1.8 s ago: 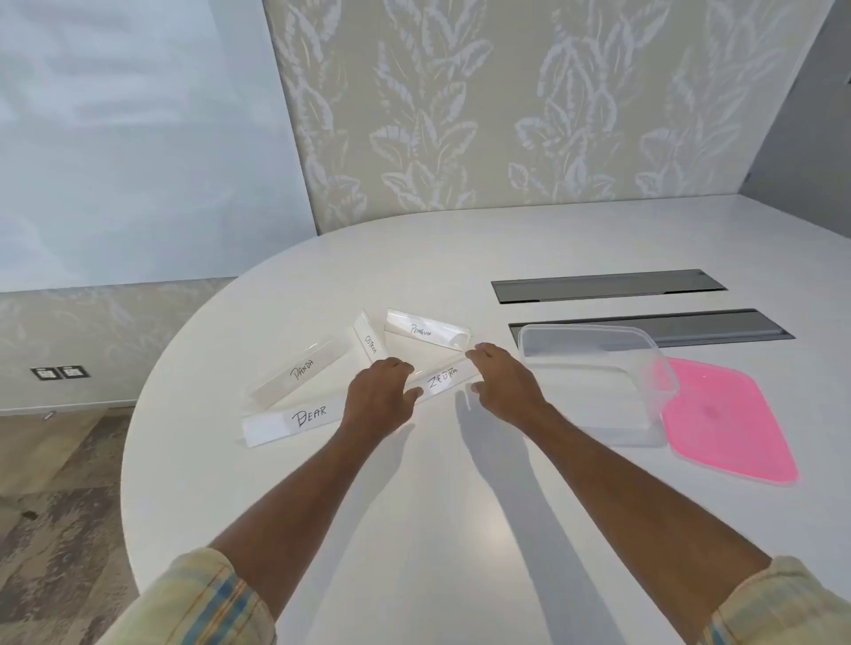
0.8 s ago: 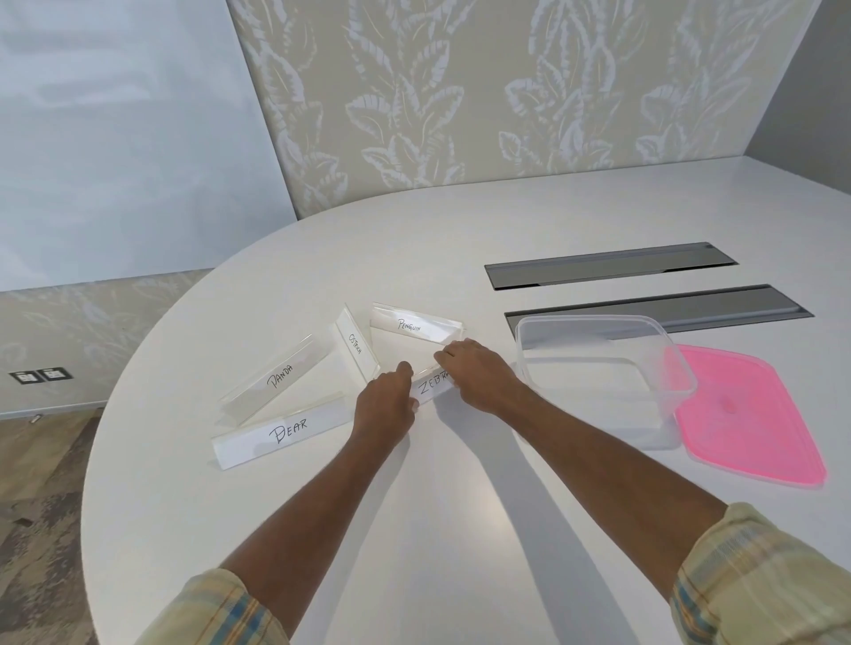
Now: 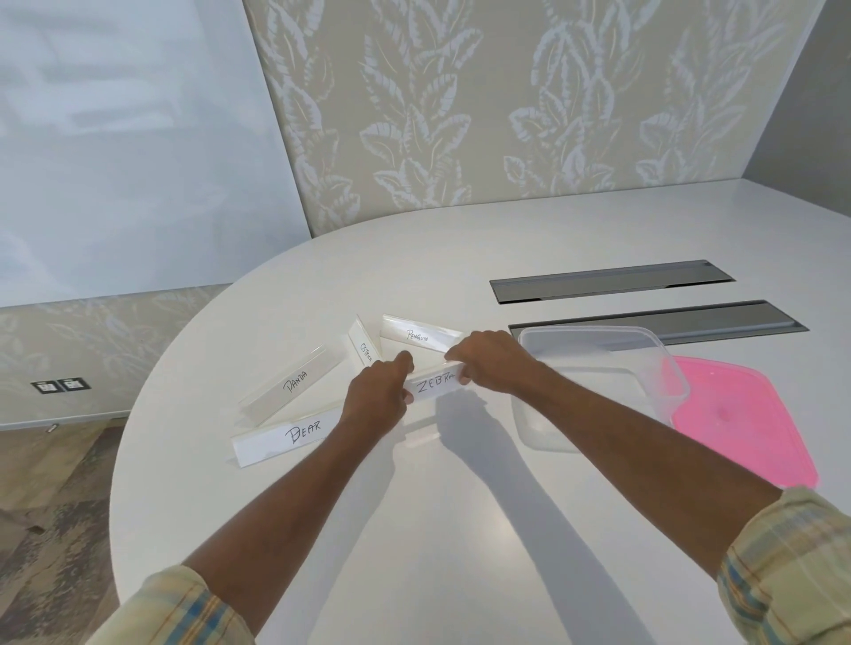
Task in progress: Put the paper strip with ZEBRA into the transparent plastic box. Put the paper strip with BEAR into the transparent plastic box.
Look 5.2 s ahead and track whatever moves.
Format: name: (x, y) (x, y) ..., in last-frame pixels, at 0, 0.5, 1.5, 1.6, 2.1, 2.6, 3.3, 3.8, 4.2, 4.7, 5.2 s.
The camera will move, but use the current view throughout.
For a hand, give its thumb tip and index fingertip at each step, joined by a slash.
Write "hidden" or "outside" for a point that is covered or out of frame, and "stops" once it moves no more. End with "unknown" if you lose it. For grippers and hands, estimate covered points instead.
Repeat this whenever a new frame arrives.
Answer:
ZEBRA paper strip: (432, 382) (498, 332) (585, 369) (584, 376) stops
BEAR paper strip: (296, 434) (296, 434) (296, 434) (296, 434) (296, 434) (296, 434) (296, 434) (296, 434) (293, 433) (293, 434) (318, 417)
left hand: (394, 392)/(404, 370) (461, 337)/(479, 310) (553, 371)/(562, 349) (552, 376)/(560, 354) (546, 378)/(560, 359) (555, 362)/(565, 348) (397, 357)/(398, 343) (256, 432)/(260, 403) (255, 452)/(259, 411) (241, 450)/(266, 429) (254, 427)/(288, 409)
right hand: (473, 374)/(464, 371) (545, 329)/(534, 320) (622, 375)/(607, 352) (619, 379)/(604, 356) (616, 387)/(603, 369) (606, 379)/(601, 354) (470, 331)/(471, 322) (339, 394)/(335, 371) (331, 421)/(323, 395) (338, 418)/(326, 406) (360, 403)/(349, 391)

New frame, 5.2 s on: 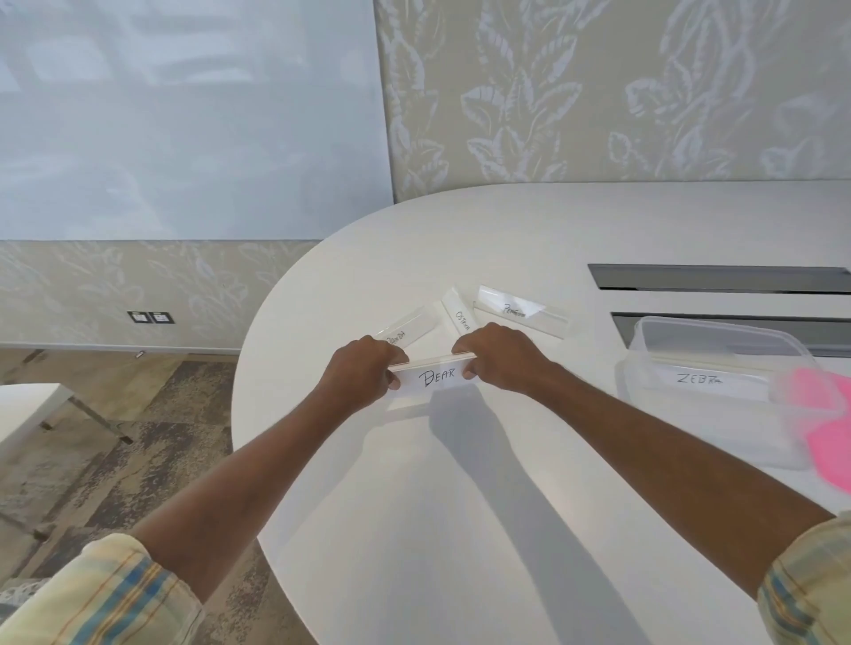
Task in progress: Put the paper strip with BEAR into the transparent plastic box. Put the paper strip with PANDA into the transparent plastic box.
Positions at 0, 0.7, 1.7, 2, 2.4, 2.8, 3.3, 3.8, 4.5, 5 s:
BEAR paper strip: (432, 376) (594, 334) (740, 368) (735, 389) (721, 409) stops
left hand: (371, 377)/(400, 365) (547, 327)/(567, 309) (698, 352)/(710, 335) (694, 379)/(703, 359) (679, 386)/(692, 380) (675, 391)/(686, 388) (698, 372)/(702, 363) (616, 310)/(617, 314) (393, 318)/(390, 311) (379, 354)/(367, 339)
right hand: (472, 368)/(459, 356) (655, 335)/(634, 316) (797, 385)/(777, 362) (792, 402)/(769, 375) (779, 415)/(754, 393) (777, 424)/(754, 400) (776, 397)/(755, 376) (679, 309)/(678, 303) (475, 328)/(466, 310) (425, 323)/(408, 301)

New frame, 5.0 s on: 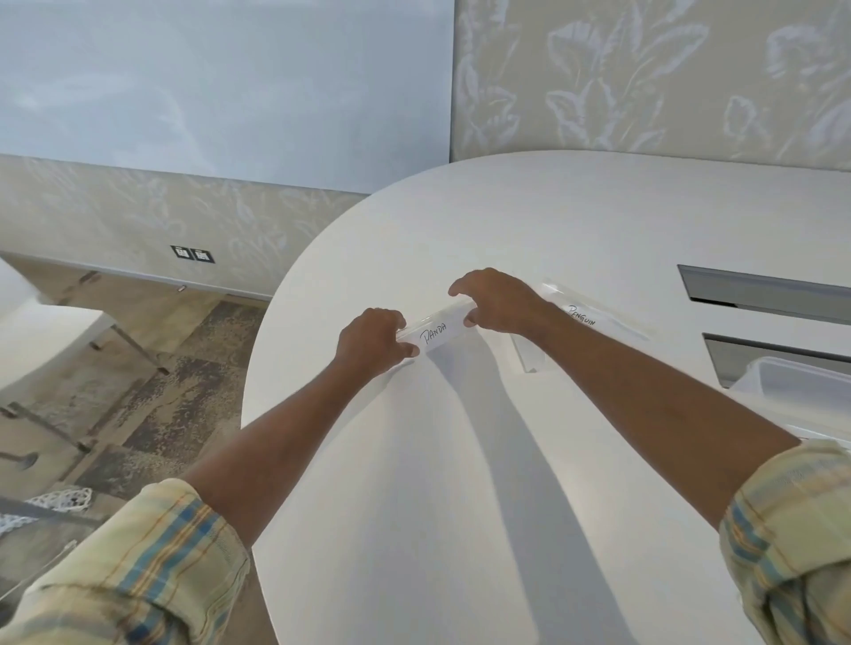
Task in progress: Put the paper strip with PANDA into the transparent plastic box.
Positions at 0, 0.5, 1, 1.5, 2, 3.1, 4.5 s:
PANDA paper strip: (431, 331) (431, 333) (442, 335) (516, 324) (679, 348) outside (833, 445)
left hand: (412, 350)/(401, 329) (403, 350)/(400, 338) (403, 349)/(407, 337) (469, 334)/(478, 313) (617, 344)/(630, 312) (823, 422)/(831, 383) (772, 354)/(780, 341)
right hand: (471, 319)/(454, 290) (466, 328)/(453, 315) (479, 336)/(474, 321) (562, 333)/(555, 307) (735, 371)/(729, 332) outside outside

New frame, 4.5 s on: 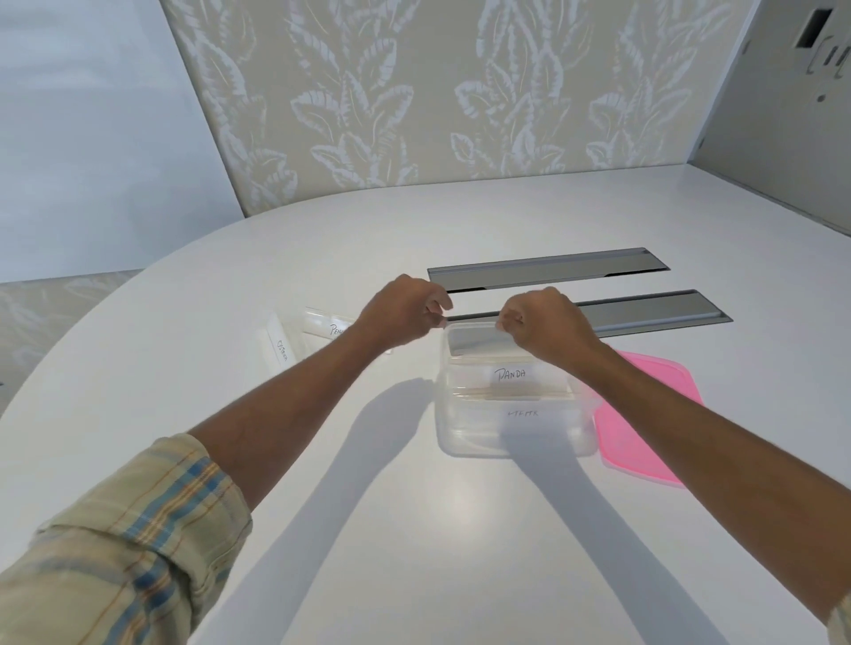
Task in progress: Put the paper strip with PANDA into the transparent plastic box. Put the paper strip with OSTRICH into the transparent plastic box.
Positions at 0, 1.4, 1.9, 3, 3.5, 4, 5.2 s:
OSTRICH paper strip: (281, 346) (272, 350) (278, 358) (297, 369) (351, 341) (468, 337) (519, 399)
left hand: (431, 322)/(437, 311) (252, 345)/(270, 322) (255, 347)/(278, 333) (247, 370)/(276, 353) (299, 338)/(324, 316) (418, 337)/(437, 312) (479, 400)/(488, 381)
right hand: (503, 319)/(507, 327) (276, 370)/(296, 368) (302, 370)/(307, 363) (342, 371)/(329, 353) (401, 344)/(384, 325) (518, 346)/(497, 321) (564, 401)/(544, 381)

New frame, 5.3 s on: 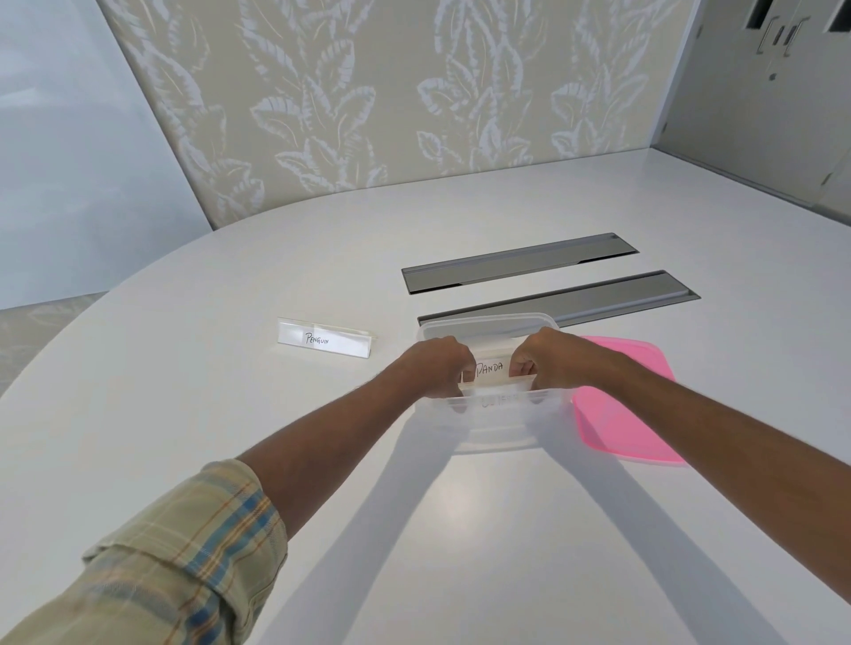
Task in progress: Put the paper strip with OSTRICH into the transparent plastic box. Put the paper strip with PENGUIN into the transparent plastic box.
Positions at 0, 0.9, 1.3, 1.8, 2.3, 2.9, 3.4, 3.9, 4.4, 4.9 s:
PENGUIN paper strip: (324, 339) (324, 339) (324, 339) (325, 339) (328, 339) (325, 334) (351, 305) (435, 299) (492, 332) (494, 357)
left hand: (457, 399)/(466, 379) (377, 314)/(378, 308) (301, 324)/(307, 305) (299, 333)/(311, 316) (292, 340)/(315, 326) (275, 339)/(303, 326) (300, 318)/(321, 300) (389, 313)/(403, 290) (448, 344)/(459, 314) (453, 369)/(462, 338)
right hand: (543, 395)/(523, 375) (451, 324)/(458, 318) (358, 319)/(368, 304) (346, 343)/(353, 318) (357, 347)/(361, 334) (362, 338)/(359, 324) (398, 309)/(390, 290) (493, 302)/(479, 283) (544, 338)/(528, 316) (533, 356)/(521, 332)

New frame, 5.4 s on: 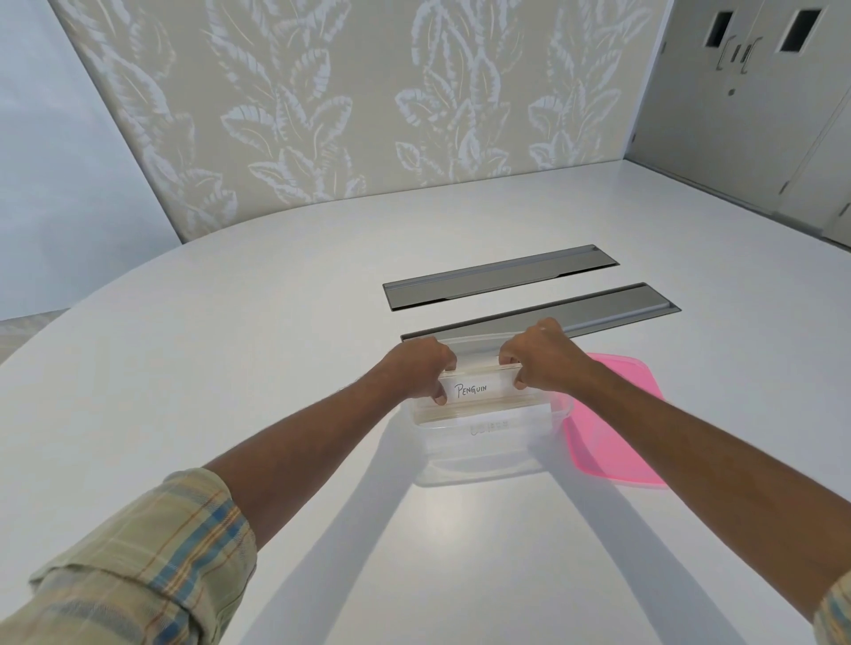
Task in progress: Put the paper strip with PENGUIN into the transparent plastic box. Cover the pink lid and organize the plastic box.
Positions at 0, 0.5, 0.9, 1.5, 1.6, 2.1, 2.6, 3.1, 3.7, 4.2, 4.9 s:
pink plastic lid: (616, 423) (616, 423) (616, 423) (616, 414) (617, 413) (644, 393) (652, 347) (565, 326) (476, 362) (487, 373) (486, 378)
left hand: (440, 401)/(446, 364) (500, 344)/(501, 328) (626, 407)/(627, 374) (640, 469)/(640, 450) (637, 475)/(638, 454) (622, 446)/(654, 417) (604, 392)/(630, 375) (497, 358)/(499, 311) (406, 366)/(388, 385) (419, 373)/(405, 389) (418, 369)/(403, 384)
right hand: (520, 386)/(508, 362) (529, 357)/(531, 342) (621, 367)/(629, 357) (678, 461)/(688, 461) (687, 465)/(687, 465) (713, 412)/(715, 405) (707, 323)/(708, 327) (629, 318)/(632, 317) (538, 345)/(547, 352) (545, 354)/(554, 361) (548, 358)/(552, 366)

